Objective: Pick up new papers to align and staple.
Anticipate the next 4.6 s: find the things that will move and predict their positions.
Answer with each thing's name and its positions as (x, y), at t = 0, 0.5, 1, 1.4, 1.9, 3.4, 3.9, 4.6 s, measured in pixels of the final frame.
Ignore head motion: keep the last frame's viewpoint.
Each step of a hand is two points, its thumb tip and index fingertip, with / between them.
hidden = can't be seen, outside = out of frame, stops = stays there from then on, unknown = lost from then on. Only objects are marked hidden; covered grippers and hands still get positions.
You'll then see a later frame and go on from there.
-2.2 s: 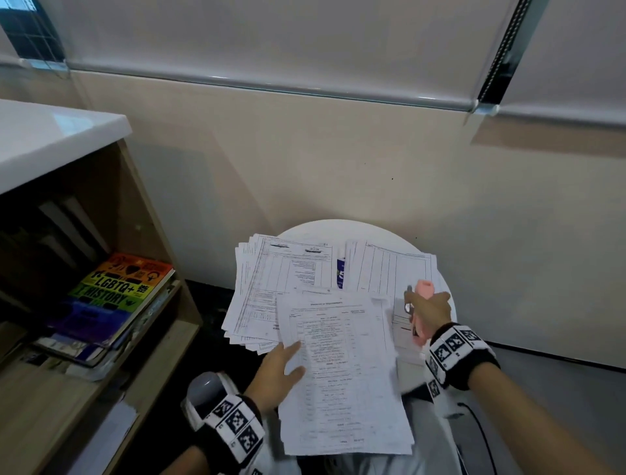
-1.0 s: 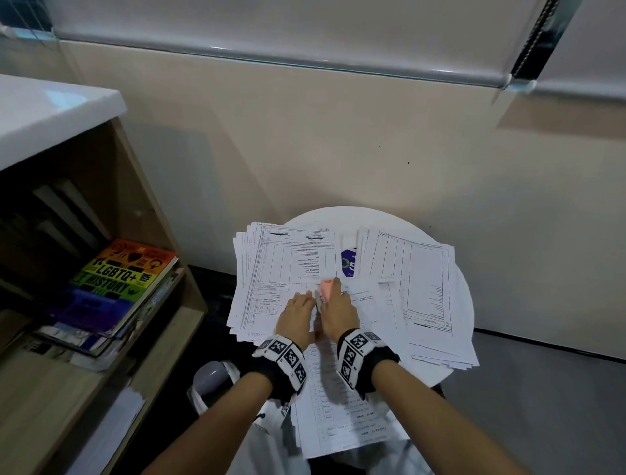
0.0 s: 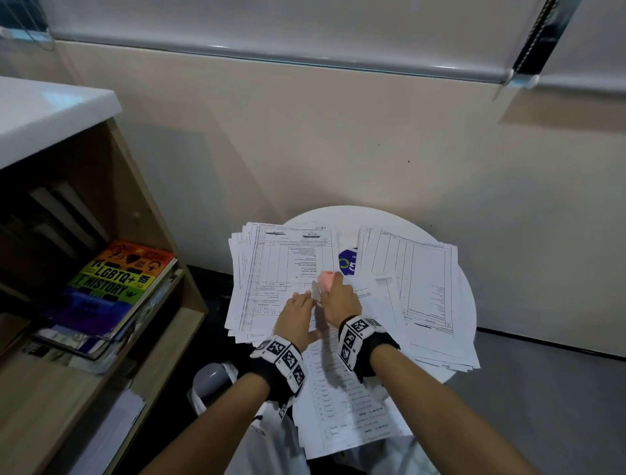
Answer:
pink stapler: (327, 284) (375, 313) (375, 312) (378, 307) (371, 303) (359, 297) (350, 309) (358, 326)
left hand: (322, 329)/(315, 296) (340, 324)/(326, 291) (342, 335)/(354, 301) (342, 336)/(357, 302) (343, 336)/(357, 302) (346, 302)/(343, 298) (209, 349)/(214, 350) (192, 364)/(201, 367)
right hand: (320, 284)/(336, 277) (373, 320)/(382, 303) (371, 321)/(381, 302) (373, 314)/(383, 298) (367, 306)/(381, 294) (355, 309)/(364, 281) (341, 314)/(352, 298) (347, 319)/(357, 301)

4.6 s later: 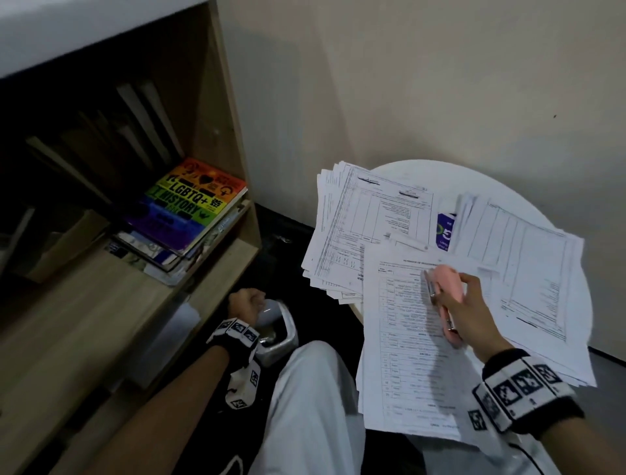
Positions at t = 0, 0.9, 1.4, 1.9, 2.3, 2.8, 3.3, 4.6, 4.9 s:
pink stapler: (448, 302) (498, 336) (511, 335) (545, 328) (561, 328) (584, 305) (623, 309) outside outside
paper set with printed list: (419, 343) (439, 342) (449, 352) (448, 331) (476, 324) (498, 293) (522, 274) (547, 281) (530, 330)
left hand: (256, 297)/(264, 302) (388, 329)/(389, 281) (426, 304)/(410, 289) (441, 272)/(421, 263) (467, 281)/(468, 259) (481, 242)/(436, 192) (469, 244)/(463, 208) (492, 209)/(497, 200) (470, 209)/(473, 220)
right hand: (438, 291)/(451, 275) (468, 353)/(505, 328) (485, 350)/(502, 334) (505, 349)/(508, 333) (527, 360)/(534, 342) (530, 316)/(553, 307) (555, 325)/(579, 294) (603, 299)/outside outside

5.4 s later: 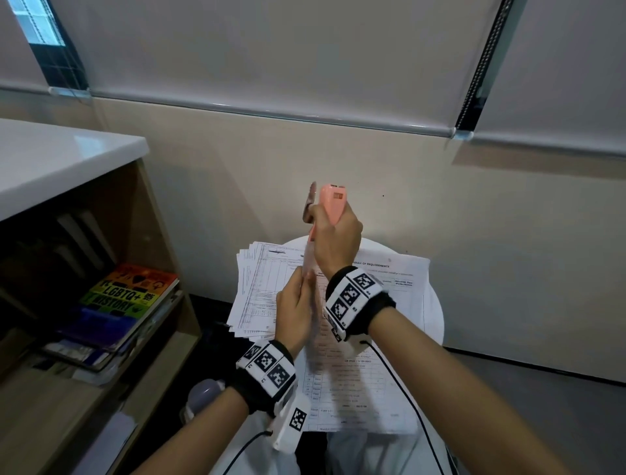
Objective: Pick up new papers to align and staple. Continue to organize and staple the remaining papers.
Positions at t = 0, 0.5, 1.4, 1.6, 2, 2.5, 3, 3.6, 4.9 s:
pink stapler: (330, 206) (367, 214) (423, 303) (414, 307) (395, 318) (394, 331) (396, 331) (398, 300) (306, 300)
paper set with printed list: (362, 343) (348, 332) (386, 300) (383, 295) stops
purchase order paper set: (269, 286) (269, 286) (269, 286) (269, 286) (293, 271) (296, 255) (305, 268) (332, 325) (313, 320)
left hand: (309, 269)/(319, 281) (312, 268)/(317, 284) (278, 300)/(256, 291) (277, 306)/(247, 302) (276, 309)/(245, 296) (260, 294)/(255, 296) (255, 284)/(248, 275) (288, 344)/(288, 331) (299, 328)/(289, 299)
right hand: (314, 205)/(313, 213) (355, 200)/(357, 206) (413, 295)/(411, 299) (402, 294)/(408, 306) (383, 309)/(387, 316) (387, 319)/(385, 326) (390, 318)/(388, 328) (387, 290)/(390, 292) (304, 306)/(314, 298)

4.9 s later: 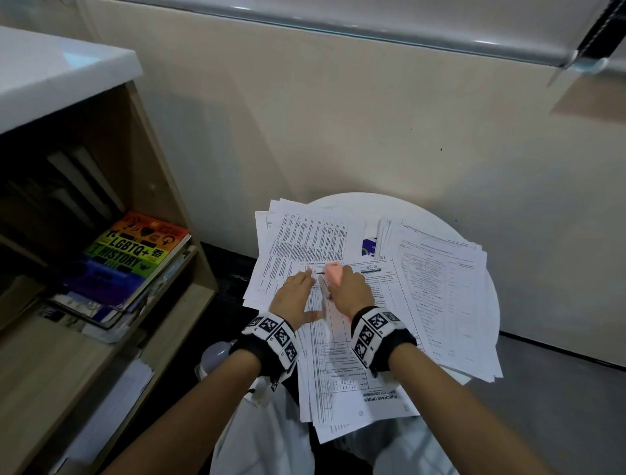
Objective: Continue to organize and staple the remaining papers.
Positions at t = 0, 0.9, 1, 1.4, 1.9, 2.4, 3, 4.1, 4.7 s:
pink stapler: (334, 276) (326, 262) (327, 261) (325, 257) (386, 279) (384, 276) (380, 271) (370, 274) (378, 314)
purchase order paper set: (357, 345) (357, 345) (359, 343) (359, 344) (367, 346) (368, 350) (368, 349) (355, 340) (355, 340)
left hand: (324, 310)/(314, 274) (320, 312)/(317, 281) (321, 311)/(318, 280) (319, 312)/(318, 277) (366, 302)/(354, 271) (367, 306)/(366, 273) (368, 307)/(366, 279) (356, 280)/(352, 275) (212, 335)/(216, 339)
right hand: (331, 283)/(343, 273) (324, 268)/(337, 260) (325, 267)/(338, 262) (319, 260)/(334, 256) (380, 285)/(392, 280) (380, 283)/(391, 275) (378, 278)/(390, 270) (363, 283)/(375, 258) (372, 307)/(373, 301)

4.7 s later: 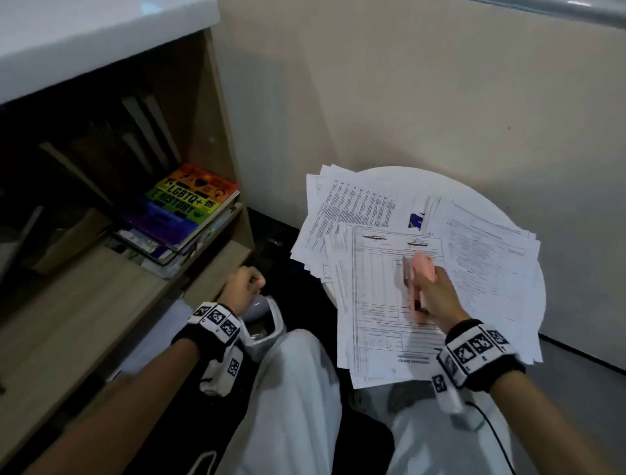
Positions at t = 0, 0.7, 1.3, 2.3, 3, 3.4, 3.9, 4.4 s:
pink stapler: (422, 284) (421, 286) (451, 305) (460, 293) (501, 247) (525, 248) (520, 232) (553, 232)
purchase order paper set: (393, 304) (393, 304) (397, 309) (404, 310) (422, 258) (434, 238) (438, 239) (448, 250)
left hand: (258, 282)/(263, 285) (256, 303)/(261, 304) (354, 297)/(335, 279) (348, 237)/(349, 263) (393, 213)/(377, 190) (414, 212)/(389, 163) (410, 161)/(409, 130) (432, 215)/(447, 195)
right hand: (417, 276)/(417, 271) (413, 280)/(417, 272) (422, 317)/(461, 301) (437, 322)/(454, 293) (457, 272)/(474, 250) (473, 274)/(494, 246) (475, 261)/(488, 235) (494, 261)/(508, 241)

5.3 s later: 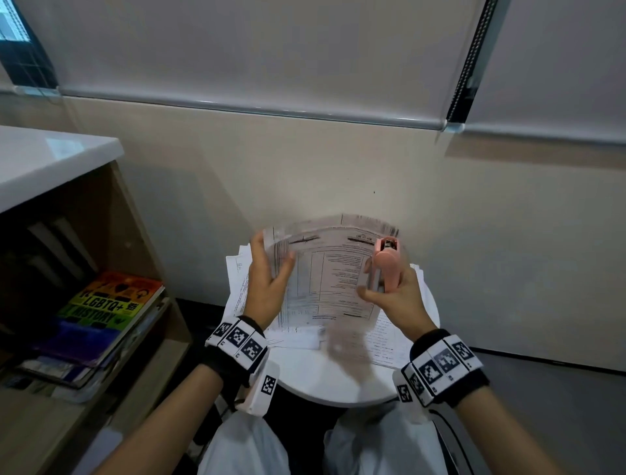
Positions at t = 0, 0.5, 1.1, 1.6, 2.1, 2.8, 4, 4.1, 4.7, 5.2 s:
pink stapler: (386, 263) (387, 258) (338, 196) (307, 213) (314, 218) (430, 340) (384, 328) stops
purchase order paper set: (328, 274) (329, 277) (350, 344) (337, 339) (342, 344) (327, 351) (377, 307) stops
paper set with dense text columns: (245, 284) (245, 284) (245, 284) (245, 284) (245, 284) (245, 284) (245, 284) (245, 284) (277, 236) (244, 243)
left hand: (293, 250)/(277, 226) (300, 243)/(293, 231) (289, 263)/(301, 270) (287, 267)/(301, 274) (291, 269)/(302, 280) (284, 261)/(294, 273) (260, 312)/(227, 303) (259, 311)/(227, 304) (253, 293)/(244, 290) (201, 292)/(198, 289)
right hand: (358, 291)/(372, 260) (358, 284)/(368, 261) (311, 194)/(320, 190) (290, 213)/(291, 226) (303, 218)/(299, 229) (435, 317)/(401, 303) (376, 320)/(375, 325) stops

